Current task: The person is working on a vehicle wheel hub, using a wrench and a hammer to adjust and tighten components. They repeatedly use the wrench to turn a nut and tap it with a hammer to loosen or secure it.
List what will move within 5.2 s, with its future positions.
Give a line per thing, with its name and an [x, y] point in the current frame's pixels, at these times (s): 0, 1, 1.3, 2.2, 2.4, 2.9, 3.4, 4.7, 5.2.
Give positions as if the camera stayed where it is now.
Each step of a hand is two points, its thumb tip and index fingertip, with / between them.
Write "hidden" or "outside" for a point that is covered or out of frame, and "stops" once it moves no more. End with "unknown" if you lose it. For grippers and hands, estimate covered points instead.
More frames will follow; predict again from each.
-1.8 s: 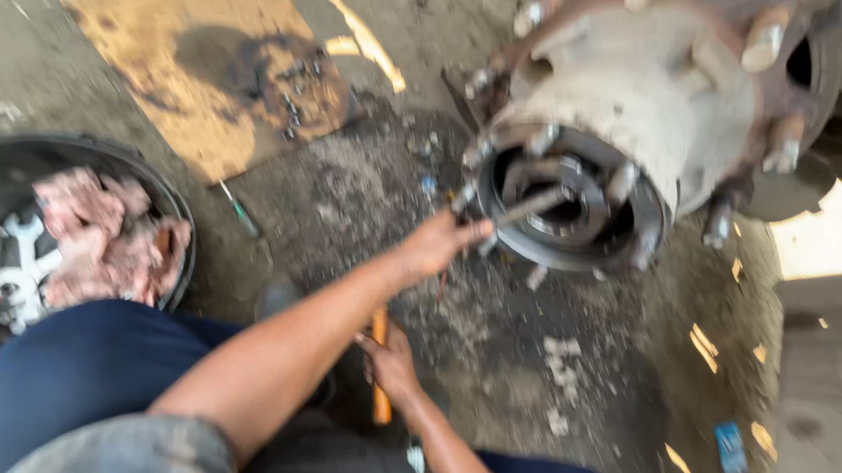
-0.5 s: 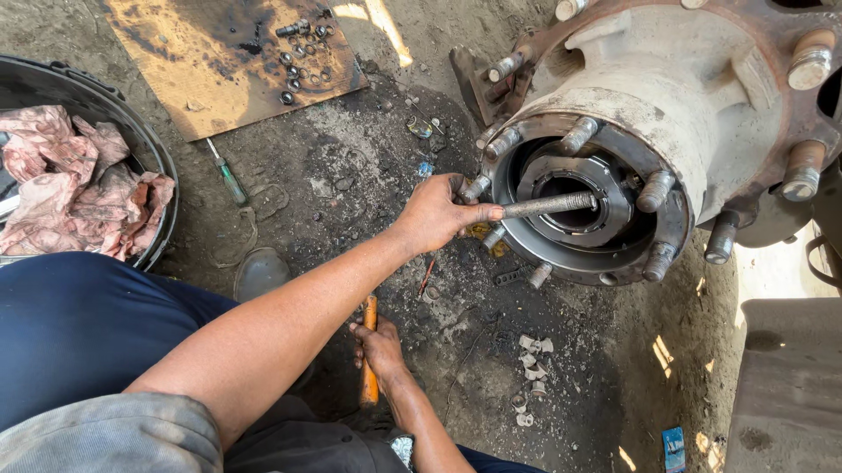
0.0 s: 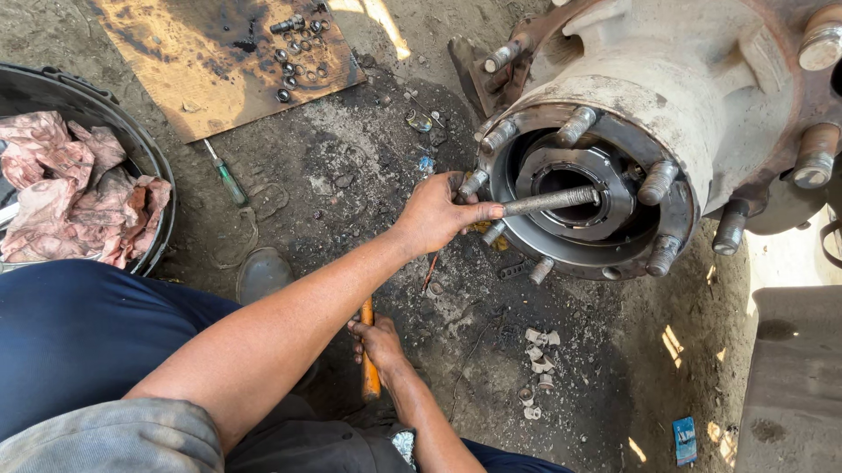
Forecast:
steel rod chisel: [539, 202] [545, 203] [546, 205] [547, 205] [547, 204] [433, 204] outside hidden outside
orange-handled hammer: [368, 335] [373, 340] [406, 326] [383, 344] [378, 343] [348, 315] [109, 231] [82, 228] [82, 228]
stained pink rag: [79, 191] [79, 191] [79, 191] [79, 191] [79, 191] [79, 191] [79, 191] [69, 193] [122, 110]
left hand: [503, 214]/[472, 210] [507, 215]/[472, 207] [506, 211]/[467, 200] [510, 223]/[471, 215] [506, 214]/[470, 202] [386, 210]/[374, 213] outside [36, 111]/[42, 90] outside
right hand: [349, 324]/[354, 323] [356, 313]/[356, 312] [389, 310]/[391, 304] [368, 322]/[370, 312] [362, 324]/[362, 318] [324, 332]/[330, 295] [175, 260]/[150, 211] [369, 377]/[380, 354] [259, 189]/[229, 157]

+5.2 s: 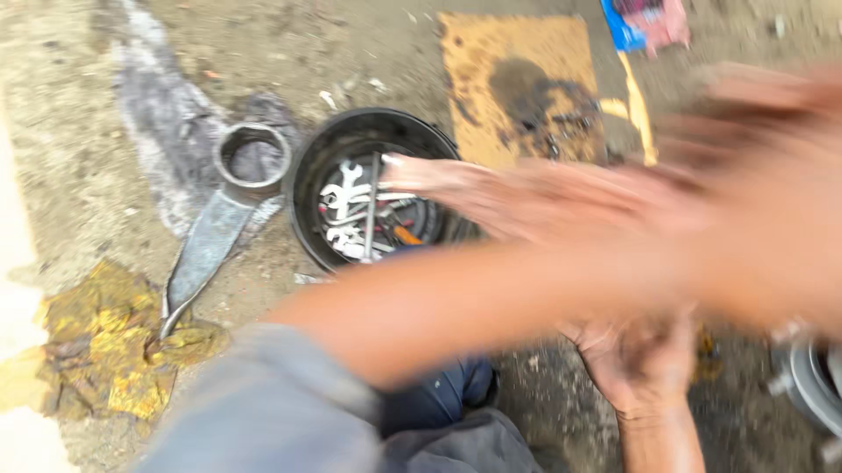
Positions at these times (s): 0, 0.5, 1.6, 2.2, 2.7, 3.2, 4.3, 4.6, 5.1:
stained pink rag: [553, 200] [777, 323] [398, 91] [398, 91] [398, 91] [398, 91] hidden hidden hidden
small open-end wrench: hidden hidden hidden hidden hidden [613, 395] [657, 443] [755, 458] outside
left hand: outside [785, 331]/[771, 338] [363, 215]/[367, 208] [361, 228]/[361, 226] unknown
right hand: [674, 303]/[612, 254] [768, 312]/[725, 182] [636, 403]/[639, 395] [555, 363]/[558, 359] [574, 425]/[579, 408] [663, 441]/[645, 418] [660, 452]/[637, 446] outside outside

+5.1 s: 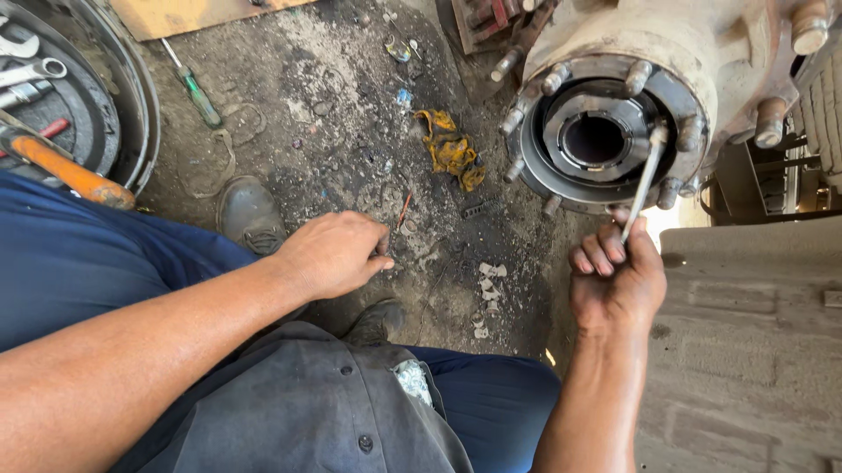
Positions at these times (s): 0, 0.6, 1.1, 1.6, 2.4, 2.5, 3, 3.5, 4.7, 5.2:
small open-end wrench: [642, 188] [645, 179] [613, 123] [630, 195] [645, 175] [646, 175] [613, 159] [639, 180] [627, 179] [644, 179]
left hand: [388, 268]/[372, 254] [365, 252]/[349, 236] [353, 255]/[336, 238] [372, 279]/[358, 255] [371, 296]/[363, 271] [368, 298]/[360, 275] [355, 292]/[340, 269] [353, 299]/[341, 275] [335, 284]/[319, 259] [323, 282]/[306, 256]
right hand: [645, 217]/[621, 215] [657, 199]/[630, 191] [620, 108]/[609, 107] [646, 197]/[611, 212] [665, 179]/[642, 207] [660, 167]/[642, 194] [627, 155]/[584, 167] [663, 185]/[632, 226] [650, 187]/[599, 218] [661, 187]/[630, 243]

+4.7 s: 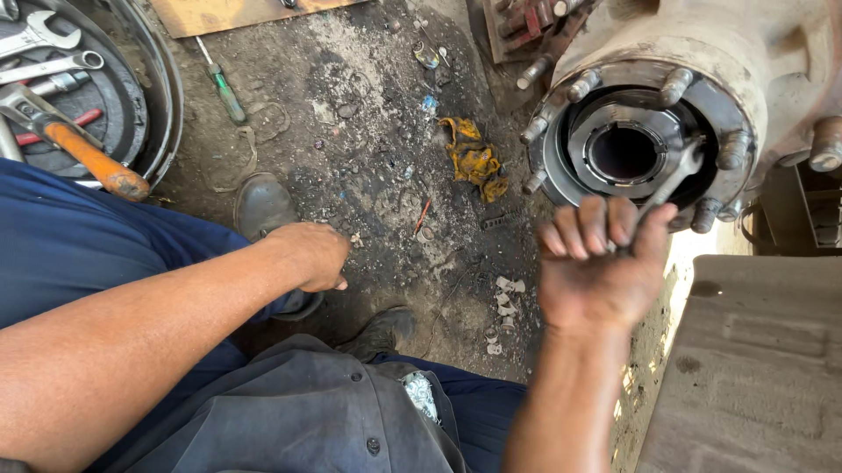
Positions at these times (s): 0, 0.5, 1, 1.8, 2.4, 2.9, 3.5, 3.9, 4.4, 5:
small open-end wrench: [658, 196] [677, 197] [645, 119] [675, 191] [645, 119] [666, 198] [644, 127] [649, 126] [666, 207] [674, 198]
right hand: [683, 206]/[622, 236] [697, 207]/[658, 266] [683, 118]/[635, 106] [702, 204]/[655, 263] [680, 119]/[630, 111] [693, 211]/[632, 256] [678, 110]/[625, 112] [675, 120]/[609, 111] [691, 217]/[630, 253] [697, 215]/[649, 271]

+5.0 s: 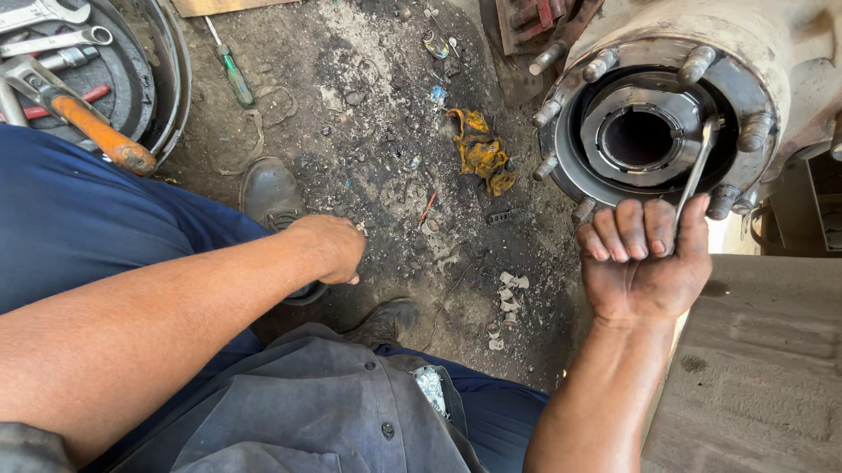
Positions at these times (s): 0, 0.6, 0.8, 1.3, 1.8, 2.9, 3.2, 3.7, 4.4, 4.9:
small open-end wrench: [691, 184] [653, 83] [645, 157] hidden hidden [674, 182] [679, 184] hidden hidden [670, 187]
left hand: [355, 281]/[342, 254] [360, 290]/[346, 263] [351, 279]/[337, 251] [346, 280]/[334, 260] [330, 255]/[329, 247] [344, 279]/[329, 250] [352, 285]/[342, 258] [351, 261]/[350, 246] [345, 263]/[337, 244] [330, 269]/[319, 241]
right hand: [713, 202]/[662, 258] [689, 63]/[633, 66] [667, 166]/[592, 195] [679, 196]/[626, 247] [577, 115]/[561, 130] [701, 195]/[641, 253] [708, 199]/[653, 255] [630, 119]/[590, 154] [604, 123]/[562, 163] [700, 200]/[643, 259]

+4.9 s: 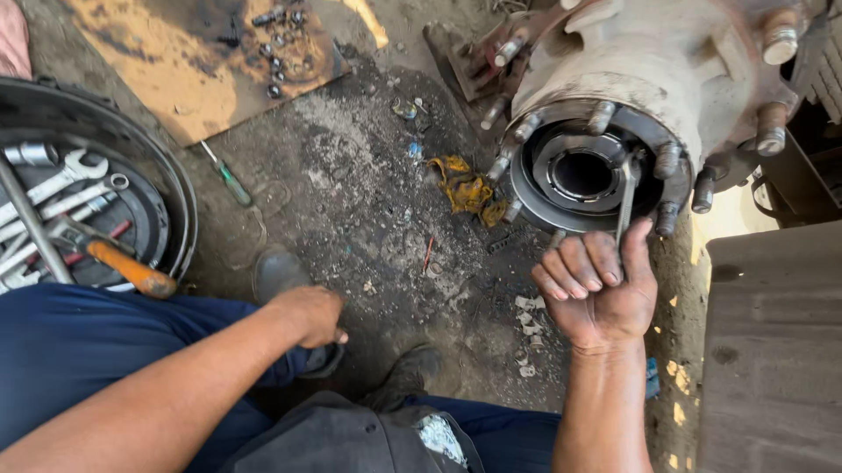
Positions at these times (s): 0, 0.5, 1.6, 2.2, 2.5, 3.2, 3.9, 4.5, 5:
small open-end wrench: [624, 213] [629, 199] [628, 204] [629, 202] [637, 203] [579, 170] [629, 198] [618, 200] [630, 199]
right hand: [655, 219]/[617, 282] [655, 201]/[612, 264] [657, 211]/[617, 273] [651, 210]/[616, 274] [661, 211]/[631, 276] [597, 152]/[532, 190] [655, 203]/[623, 271] [627, 182]/[572, 235] [650, 204]/[615, 268]

